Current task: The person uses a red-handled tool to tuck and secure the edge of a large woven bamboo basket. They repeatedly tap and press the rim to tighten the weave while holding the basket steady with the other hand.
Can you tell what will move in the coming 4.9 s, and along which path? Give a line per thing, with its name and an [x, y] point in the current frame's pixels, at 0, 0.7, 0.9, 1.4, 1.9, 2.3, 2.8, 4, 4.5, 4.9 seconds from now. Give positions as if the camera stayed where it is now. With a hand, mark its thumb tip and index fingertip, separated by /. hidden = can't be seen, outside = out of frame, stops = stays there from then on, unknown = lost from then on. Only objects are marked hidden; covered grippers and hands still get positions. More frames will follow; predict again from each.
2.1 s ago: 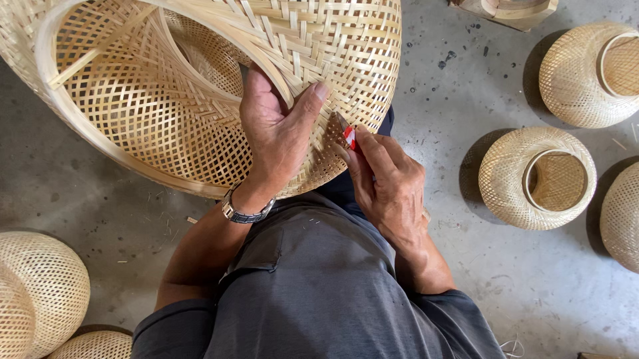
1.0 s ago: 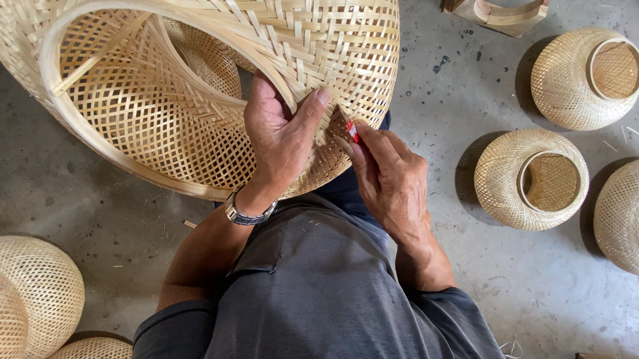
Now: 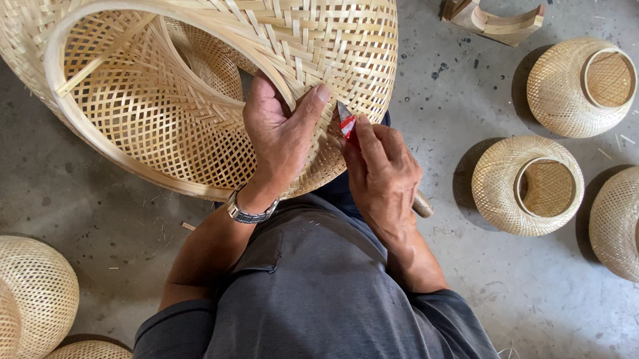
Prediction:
large woven bamboo basket: [207, 78] [206, 80] [206, 80] [210, 75] [210, 78] [209, 77] [210, 79] [219, 80] [215, 75] [189, 71]
red-handled knife tool: [359, 141] [362, 142] [365, 140] [359, 150] [361, 148] [362, 145] [363, 153] [414, 117] [415, 111] [371, 122]
left hand: [320, 90]/[306, 73] [322, 96]/[306, 76] [323, 95]/[306, 78] [320, 94]/[308, 80] [321, 91]/[307, 75] [321, 91]/[308, 78] [328, 98]/[309, 74] [306, 92]/[309, 83] [302, 50]/[293, 19] [288, 60]/[269, 32]
right hand: [344, 142]/[359, 117] [346, 142]/[357, 118] [352, 139]/[362, 115] [343, 153]/[360, 130] [346, 148]/[358, 125] [348, 143]/[360, 121] [343, 159]/[363, 127] [373, 121]/[421, 40] [376, 95]/[407, 45] [369, 120]/[376, 84]

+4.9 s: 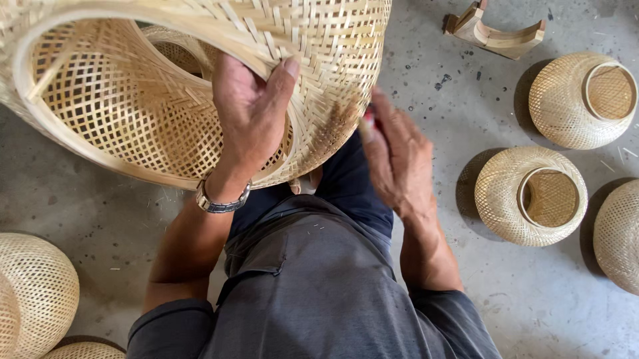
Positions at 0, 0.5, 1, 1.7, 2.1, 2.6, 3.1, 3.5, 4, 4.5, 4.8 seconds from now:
red-handled knife tool: [372, 125] [359, 136] [359, 135] [363, 139] [362, 138] [364, 135] [356, 136] [371, 149] [364, 158] [365, 154] [377, 164]
left hand: [292, 63]/[274, 35] [305, 85]/[267, 47] [309, 90]/[274, 54] [306, 90]/[274, 54] [310, 97]/[280, 52] [313, 95]/[280, 54] [311, 96]/[280, 56] [312, 100]/[278, 61] [310, 100]/[276, 57] [307, 98]/[273, 57] [304, 99]/[277, 57]
right hand: [370, 122]/[378, 88] [341, 135]/[352, 106] [343, 133]/[351, 106] [347, 135]/[357, 111] [342, 136]/[354, 108] [345, 131]/[354, 106] [338, 133]/[353, 106] [364, 127]/[345, 110] [332, 157]/[343, 92] [334, 151]/[344, 88] [381, 141]/[365, 106]

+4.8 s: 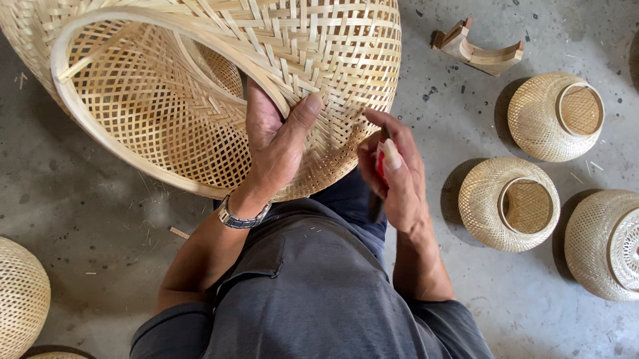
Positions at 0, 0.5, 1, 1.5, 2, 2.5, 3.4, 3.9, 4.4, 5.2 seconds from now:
large woven bamboo basket: [210, 80] [210, 82] [210, 82] [211, 82] [211, 85] [210, 84] [224, 84] stops
red-handled knife tool: [380, 170] [366, 153] [367, 148] [367, 147] [366, 153] [368, 148] [367, 151] [371, 151] stops
left hand: [312, 104]/[287, 62] [320, 104]/[293, 71] [324, 109]/[296, 73] [321, 108]/[294, 75] [323, 114]/[299, 81] [325, 114]/[302, 80] [325, 111]/[303, 74] [325, 111]/[304, 82] [325, 111]/[304, 80] [326, 103]/[314, 77]
right hand: [386, 147]/[370, 113] [348, 155]/[368, 118] [350, 150]/[363, 123] [352, 146]/[364, 121] [346, 151]/[359, 126] [351, 145]/[363, 121] [348, 150]/[363, 123] [353, 149]/[366, 125] [357, 144]/[369, 119] [355, 148]/[371, 122]

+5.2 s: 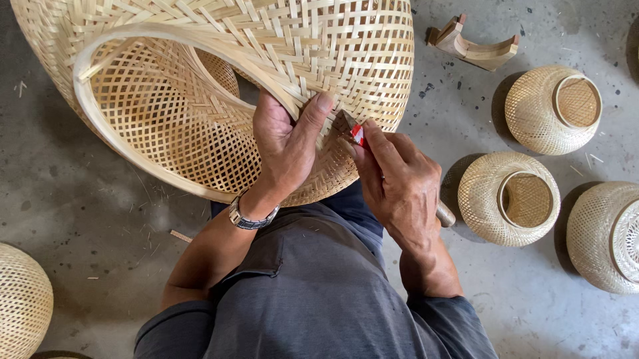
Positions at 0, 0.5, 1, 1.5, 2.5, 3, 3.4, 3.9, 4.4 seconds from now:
large woven bamboo basket: [220, 85] [220, 82] [203, 73] [206, 80] [217, 85] [221, 88] [222, 87] [220, 86] [216, 84]
red-handled knife tool: [372, 150] [373, 147] [386, 129] [385, 131] [381, 151] [377, 149] stops
left hand: [322, 103]/[311, 77] [323, 100]/[311, 75] [320, 83]/[311, 69] [271, 80]/[287, 96] [326, 90]/[330, 97] [331, 101]/[335, 99] [331, 104]/[334, 99] [328, 101]/[334, 98] [329, 109]/[330, 106]
right hand: [352, 147]/[367, 122] [356, 142]/[366, 120] [365, 118]/[389, 64] [358, 129]/[379, 69] [369, 146]/[377, 126] [360, 145]/[371, 123] [363, 144]/[370, 123] [358, 141]/[370, 118] [358, 145]/[365, 126]

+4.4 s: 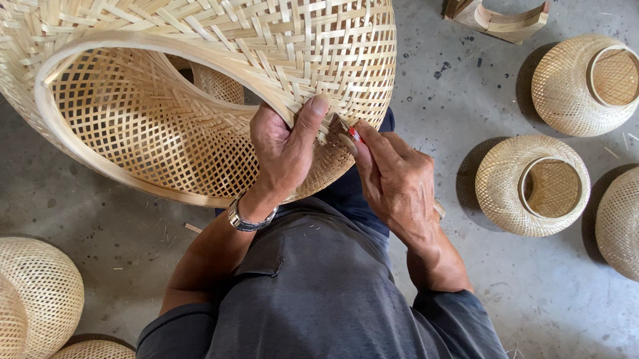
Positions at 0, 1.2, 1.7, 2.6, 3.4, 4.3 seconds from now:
large woven bamboo basket: [198, 85] [201, 85] [200, 84] [205, 85] [215, 86] [191, 79]
red-handled knife tool: [368, 148] [369, 145] [367, 145] [375, 145] [395, 125] [389, 117]
left hand: [317, 105]/[320, 101] [320, 108]/[322, 102] [314, 105]/[317, 107] [306, 104]/[303, 134] [305, 106]/[295, 81] [296, 75]/[300, 64]
right hand: [351, 142]/[358, 122] [349, 140]/[359, 121] [349, 138]/[361, 117] [359, 137]/[368, 124] [390, 123]/[389, 117] [385, 117]/[384, 91]

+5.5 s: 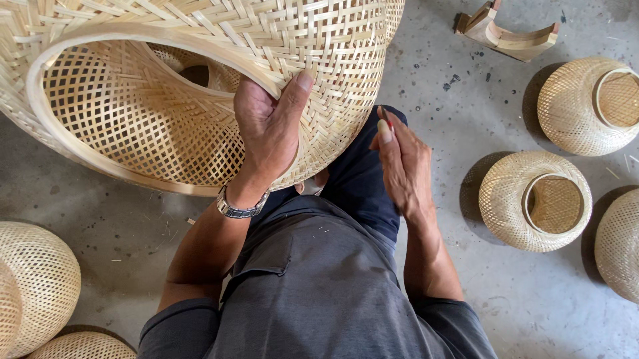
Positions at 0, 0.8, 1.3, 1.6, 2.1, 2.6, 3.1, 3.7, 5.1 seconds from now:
red-handled knife tool: [390, 130] [368, 141] [366, 139] [365, 141] [362, 139] [361, 135] [365, 132] [367, 136] [366, 142]
left hand: [304, 80]/[301, 73] [309, 90]/[304, 73] [311, 90]/[310, 80] [310, 92]/[308, 79] [311, 94]/[302, 74] [313, 97]/[304, 78] [314, 99]/[304, 75] [299, 101]/[296, 95] [307, 91]/[301, 69]
right hand: [383, 127]/[381, 109] [354, 135]/[362, 111] [355, 132]/[362, 112] [351, 133]/[360, 113] [347, 136]/[360, 115] [344, 132]/[354, 111] [353, 128]/[360, 108] [356, 133]/[360, 121] [351, 139]/[363, 128]

